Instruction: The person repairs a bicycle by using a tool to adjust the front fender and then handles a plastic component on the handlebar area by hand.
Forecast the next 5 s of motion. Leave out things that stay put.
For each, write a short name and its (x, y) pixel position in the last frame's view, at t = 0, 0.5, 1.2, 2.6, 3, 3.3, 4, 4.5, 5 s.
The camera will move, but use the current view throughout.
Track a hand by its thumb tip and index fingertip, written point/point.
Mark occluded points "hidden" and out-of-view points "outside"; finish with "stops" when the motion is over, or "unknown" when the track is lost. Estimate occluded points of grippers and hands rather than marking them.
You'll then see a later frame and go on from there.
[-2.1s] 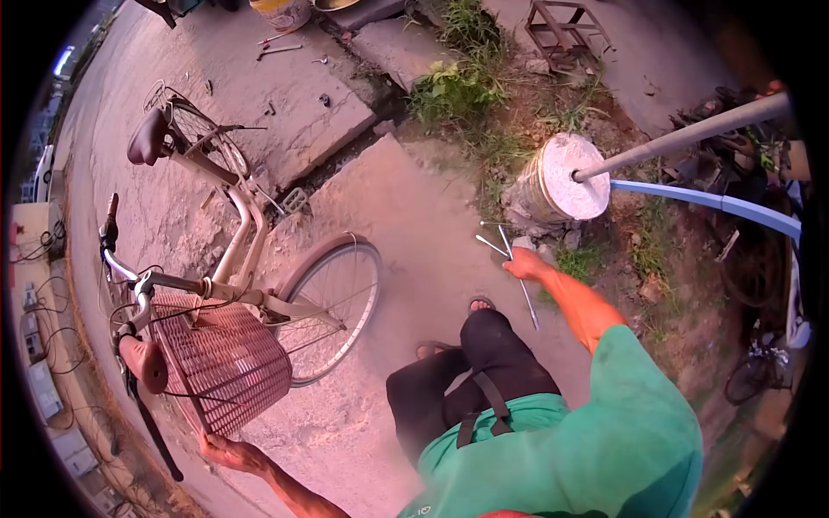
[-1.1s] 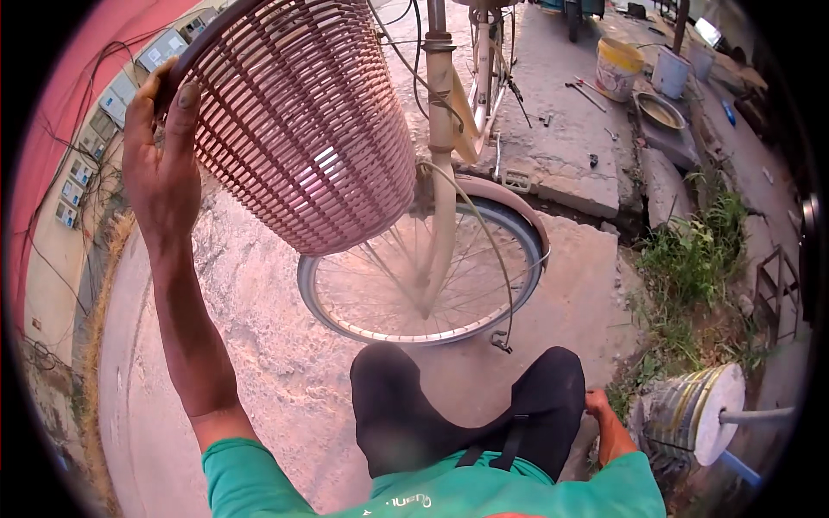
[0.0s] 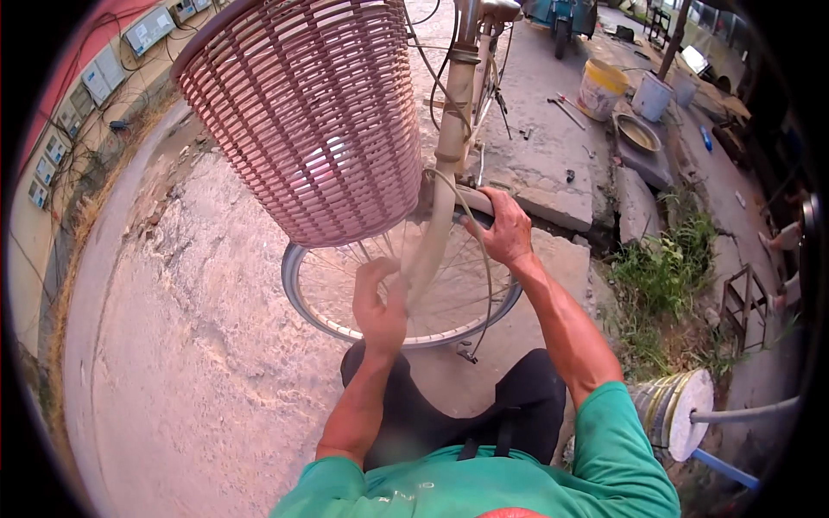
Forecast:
cream bicycle with pink basket: (448, 158) (452, 154) (453, 157) (394, 125) (404, 141) (410, 142) (420, 146) (426, 149) (454, 148)
metal T-handle socket wrench: hidden hidden (495, 353) (526, 387) (529, 369) (532, 368) (555, 389) (571, 405) (631, 284)
left hand: (399, 277)/(393, 261) (419, 222)/(400, 200) (426, 218)/(405, 188) (372, 200)/(385, 190) (382, 208)/(390, 196) (386, 206)/(392, 196) (397, 207)/(399, 195) (403, 206)/(398, 188) (417, 205)/(407, 184)
right hand: (467, 220)/(483, 190) (469, 218)/(485, 190) (468, 221)/(484, 190) (531, 407)/(537, 402) (521, 383)/(529, 373) (525, 376)/(528, 370) (532, 380)/(534, 379) (574, 394)/(580, 395) (678, 312)/(664, 315)

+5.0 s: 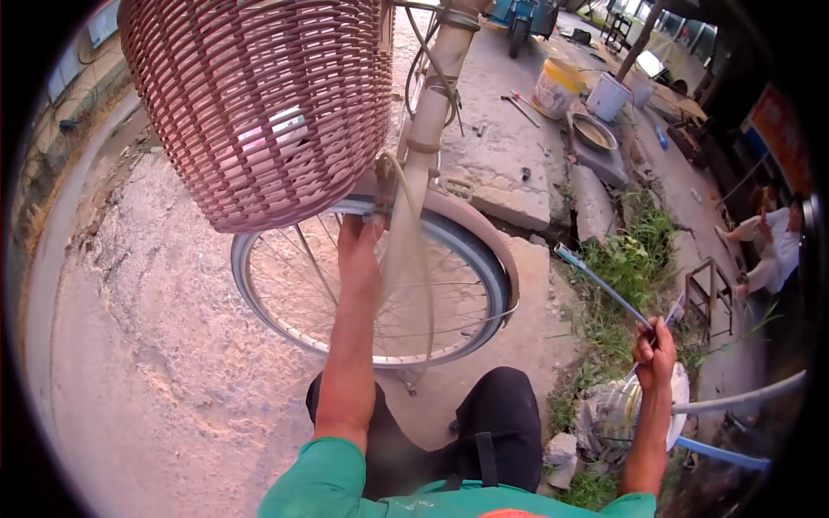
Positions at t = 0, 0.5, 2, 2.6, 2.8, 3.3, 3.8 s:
metal T-handle socket wrench: (611, 293) (514, 230) (500, 218) (494, 219) (495, 221) (498, 239) (507, 219)
right hand: (663, 319)/(649, 323) (619, 251)/(595, 262) (599, 230)/(593, 217) (589, 234)/(581, 233) (583, 238)/(576, 235) (573, 285)/(577, 259) (614, 259)/(603, 233)

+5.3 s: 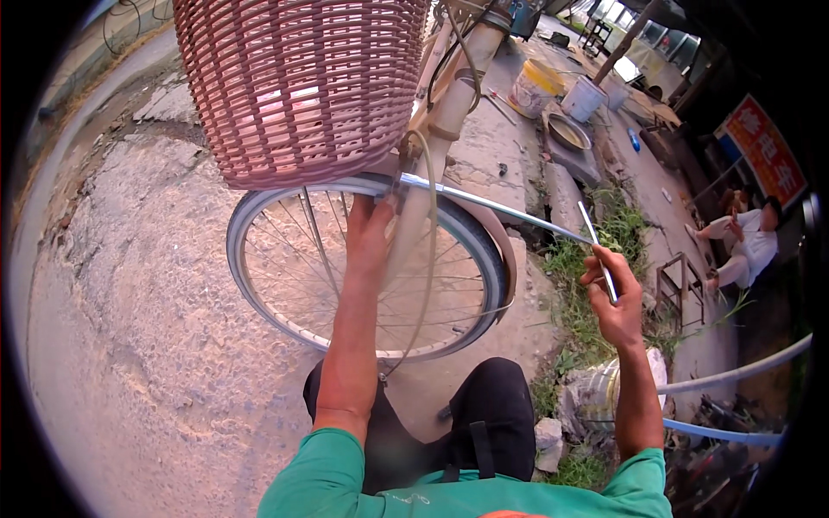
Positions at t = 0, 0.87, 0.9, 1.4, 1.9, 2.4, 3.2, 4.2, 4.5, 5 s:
cream bicycle with pink basket: (443, 132) (443, 132) (442, 130) (446, 133) (445, 132) (428, 132) (405, 133) (430, 132) (444, 131) (443, 131)
metal T-handle socket wrench: (508, 210) (511, 222) (511, 220) (501, 231) (518, 217) (556, 294) (549, 427) (543, 452) stops
right hand: (597, 280)/(595, 246) (599, 257)/(591, 245) (600, 256)/(592, 242) (581, 279)/(582, 244) (602, 262)/(604, 250) (640, 277)/(641, 263) (566, 400)/(566, 399) (538, 260)/(539, 242) (431, 190)/(430, 172) (422, 189)/(427, 177)

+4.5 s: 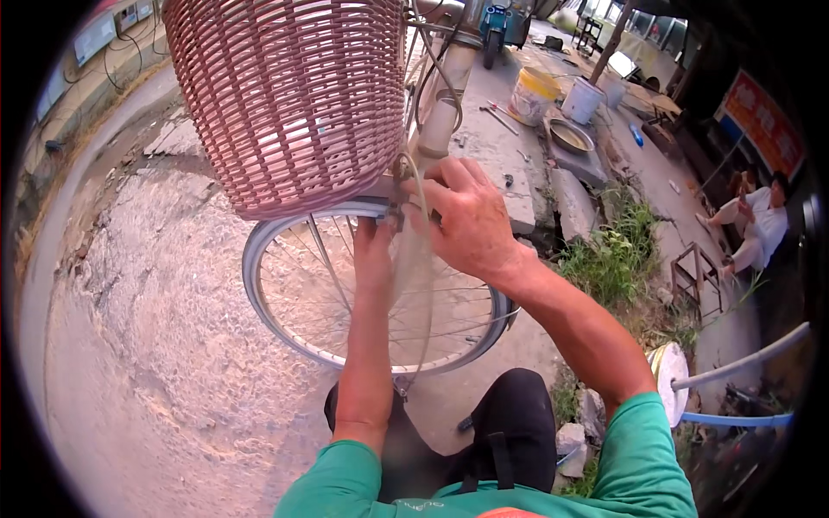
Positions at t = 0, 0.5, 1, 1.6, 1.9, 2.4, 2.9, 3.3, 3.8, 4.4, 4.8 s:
cream bicycle with pink basket: (431, 150) (431, 151) (418, 153) (424, 156) (419, 153) (411, 156) (394, 158) (392, 155) (386, 156) (430, 150) (430, 150)
beige brake cable: (429, 265) (429, 265) (429, 265) (429, 265) (429, 265) (437, 265) (447, 264) (502, 243) (501, 265) (518, 266) (529, 245)
black plastic brake lever piece: (402, 390) (402, 390) (402, 390) (402, 390) (402, 390) (402, 390) (479, 409) (500, 390) (535, 394) (542, 390) (546, 388)
left hand: (392, 218)/(386, 193) (393, 218)/(386, 197) (378, 213)/(380, 198) (380, 215)/(375, 197) (383, 216)/(373, 192) (371, 220)/(370, 200) (360, 224)/(358, 204) (360, 220)/(371, 208) (361, 224)/(374, 217) (546, 376)/(564, 348) (544, 389)/(547, 383)
right hand: (422, 207)/(419, 190) (415, 207)/(419, 195) (402, 202)/(410, 198) (405, 205)/(415, 198) (402, 204)/(408, 194) (454, 364)/(436, 370) (498, 386)/(492, 381) (533, 376)/(525, 372) (557, 387)/(553, 379) (560, 390)/(556, 380) (561, 412)/(558, 403)

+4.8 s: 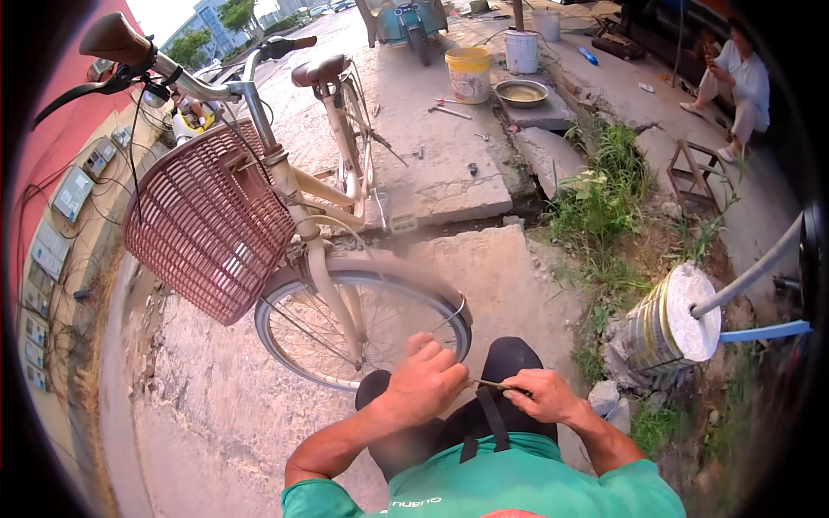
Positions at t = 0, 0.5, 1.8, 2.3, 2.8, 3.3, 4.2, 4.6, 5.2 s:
beige brake cable: (386, 277) (371, 276) (396, 267) (407, 266) (413, 268) stops
black plastic brake lever piece: (532, 365) (538, 359) (512, 360) (519, 360) (519, 361) (519, 362) (521, 358) stops
left hand: (464, 381)/(459, 377) (436, 355)/(432, 351) (473, 368)/(475, 358) (492, 366)/(494, 356) (491, 365)/(493, 355) (494, 362)/(491, 366) (495, 362)/(497, 351) (496, 362)/(497, 354) (500, 358)/(501, 351)
right hand: (512, 395)/(507, 387) (525, 361)/(522, 349) (499, 371)/(500, 346) (505, 368)/(508, 349) (509, 371)/(509, 352) (509, 371)/(510, 354) (510, 368)/(512, 350) (512, 365)/(512, 350) (518, 362)/(520, 347)

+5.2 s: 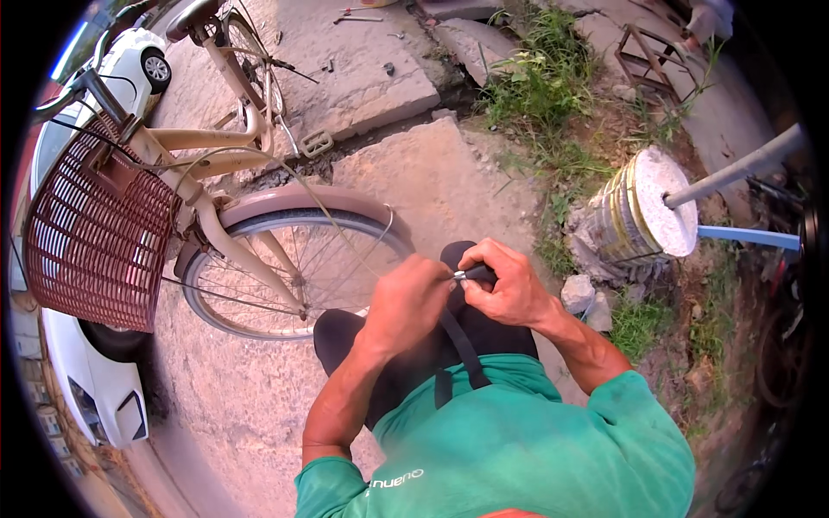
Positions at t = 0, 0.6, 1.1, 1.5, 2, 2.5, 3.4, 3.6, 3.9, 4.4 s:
beige brake cable: (317, 199) (316, 205) (310, 200) (310, 198) (309, 198) (324, 213) (320, 205) (319, 206) (334, 210) (302, 190)
black plastic brake lever piece: (478, 273) (477, 289) (476, 292) (475, 296) (473, 293) (469, 287) (474, 282) (511, 252) hidden hidden
left hand: (447, 282)/(446, 274) (454, 297)/(455, 284) (455, 307)/(452, 292) (452, 305)/(450, 296) (449, 307)/(444, 298) (446, 305)/(440, 290) (441, 302)/(438, 296) (448, 312)/(447, 304) (481, 330)/(486, 324) (466, 338)/(468, 325)
right hand: (470, 283)/(468, 264) (470, 300)/(466, 274) (468, 305)/(461, 279) (468, 305)/(460, 280) (466, 306)/(460, 292) (465, 300)/(456, 281) (468, 292)/(467, 274) (505, 267)/(506, 244) (484, 304)/(467, 266) (449, 307)/(436, 281)

